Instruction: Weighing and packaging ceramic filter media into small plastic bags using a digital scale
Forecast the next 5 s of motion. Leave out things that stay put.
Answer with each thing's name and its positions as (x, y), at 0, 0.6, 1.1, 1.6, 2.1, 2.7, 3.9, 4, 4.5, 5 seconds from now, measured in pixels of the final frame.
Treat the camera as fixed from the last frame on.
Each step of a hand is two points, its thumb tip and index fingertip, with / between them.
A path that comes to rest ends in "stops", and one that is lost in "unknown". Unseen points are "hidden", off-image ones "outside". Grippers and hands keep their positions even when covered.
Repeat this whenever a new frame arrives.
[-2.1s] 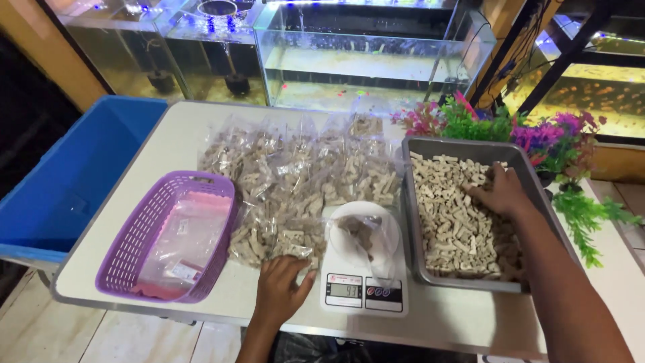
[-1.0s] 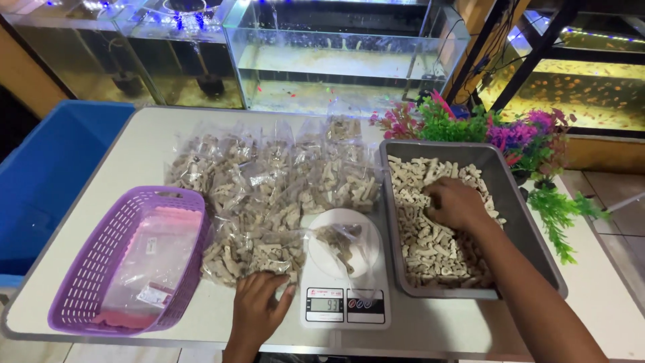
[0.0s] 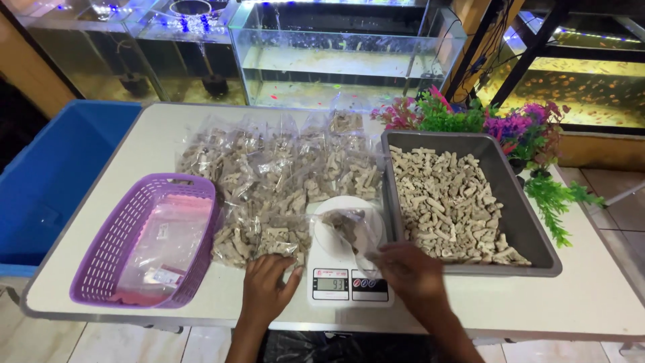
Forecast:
right hand: (371, 268)/(376, 262) (431, 212)/(421, 199) (433, 204)/(439, 199) (435, 203)/(431, 190) (373, 257)/(365, 250) (442, 220)/(456, 212) (458, 228)/(459, 208) (454, 229)/(451, 204) (457, 217)/(458, 214) (456, 220)/(451, 205)

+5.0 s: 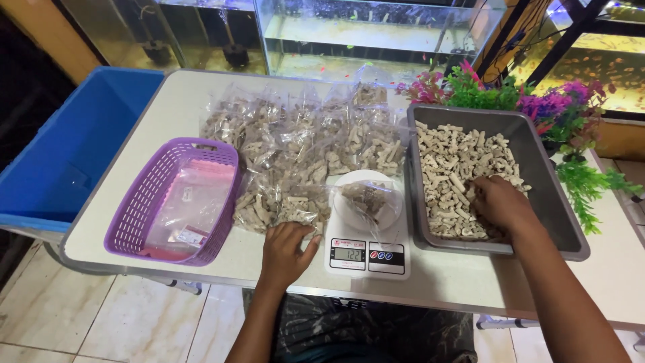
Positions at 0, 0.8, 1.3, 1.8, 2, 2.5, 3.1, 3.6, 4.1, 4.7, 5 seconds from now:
beige ceramic stick: hidden (488, 194) (383, 217) hidden hidden hidden hidden hidden hidden hidden hidden
right hand: (476, 202)/(472, 186) (478, 195)/(477, 184) (387, 225)/(389, 213) (374, 203)/(386, 200) (381, 213)/(392, 209) (470, 195)/(482, 188) (504, 209)/(498, 199) (492, 219)/(500, 210) (415, 228)/(411, 218) (365, 264)/(375, 256) (371, 258)/(373, 252)

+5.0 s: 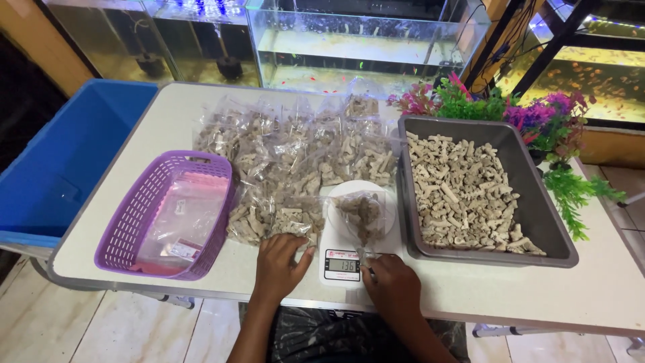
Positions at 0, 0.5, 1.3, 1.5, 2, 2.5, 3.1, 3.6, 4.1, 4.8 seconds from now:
right hand: (365, 268)/(368, 262) (365, 234)/(378, 224) (366, 230)/(367, 230) (376, 237)/(370, 233) (400, 238)/(398, 248) (449, 230)/(447, 207) (449, 209)/(453, 200) (439, 205)/(444, 201) (436, 197)/(427, 191) (356, 218)/(358, 225)

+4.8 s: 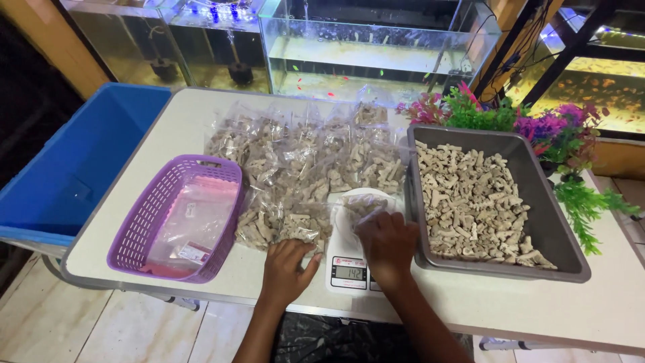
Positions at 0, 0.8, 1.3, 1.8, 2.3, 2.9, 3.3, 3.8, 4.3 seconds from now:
beige ceramic stick: hidden hidden (442, 206) (379, 233) hidden hidden hidden hidden hidden
right hand: (364, 225)/(366, 232) (428, 207)/(444, 214) (444, 209)/(451, 217) (385, 240)/(393, 239) (411, 224)/(406, 241) (460, 248)/(464, 234) (455, 234)/(457, 205) (446, 232)/(444, 221) (494, 205)/(486, 191)

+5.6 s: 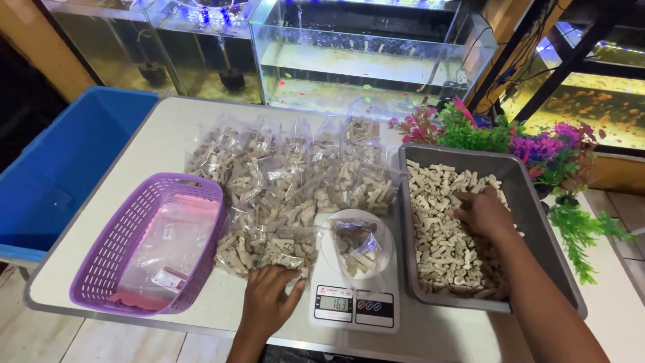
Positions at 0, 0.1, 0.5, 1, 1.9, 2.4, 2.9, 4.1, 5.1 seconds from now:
beige ceramic stick: hidden hidden hidden (452, 237) (351, 261) hidden hidden hidden hidden
right hand: (447, 212)/(455, 195) (447, 214)/(454, 197) (461, 215)/(466, 216) (453, 244)/(456, 225) (364, 266)/(358, 257) (481, 267)/(481, 247) (485, 282)/(487, 273) (474, 265)/(480, 259) (437, 251)/(444, 244)

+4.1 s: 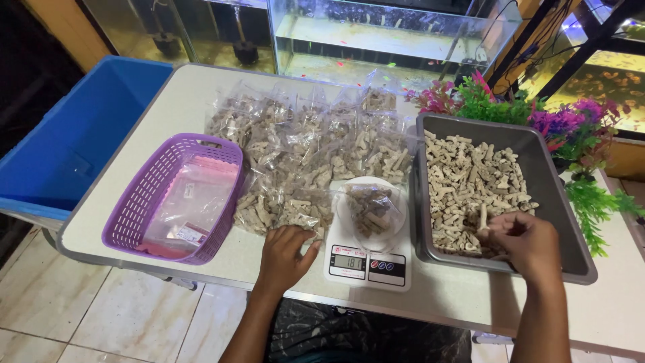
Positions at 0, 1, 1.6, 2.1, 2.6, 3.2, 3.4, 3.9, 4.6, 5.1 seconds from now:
right hand: (486, 232)/(492, 227) (451, 216)/(458, 210) (454, 246)/(457, 230) (468, 231)/(465, 228) (381, 218)/(386, 224) (445, 240)/(464, 236) (465, 254)/(459, 243) (466, 256)/(466, 243) (468, 232)/(468, 223) (375, 239)/(376, 233)

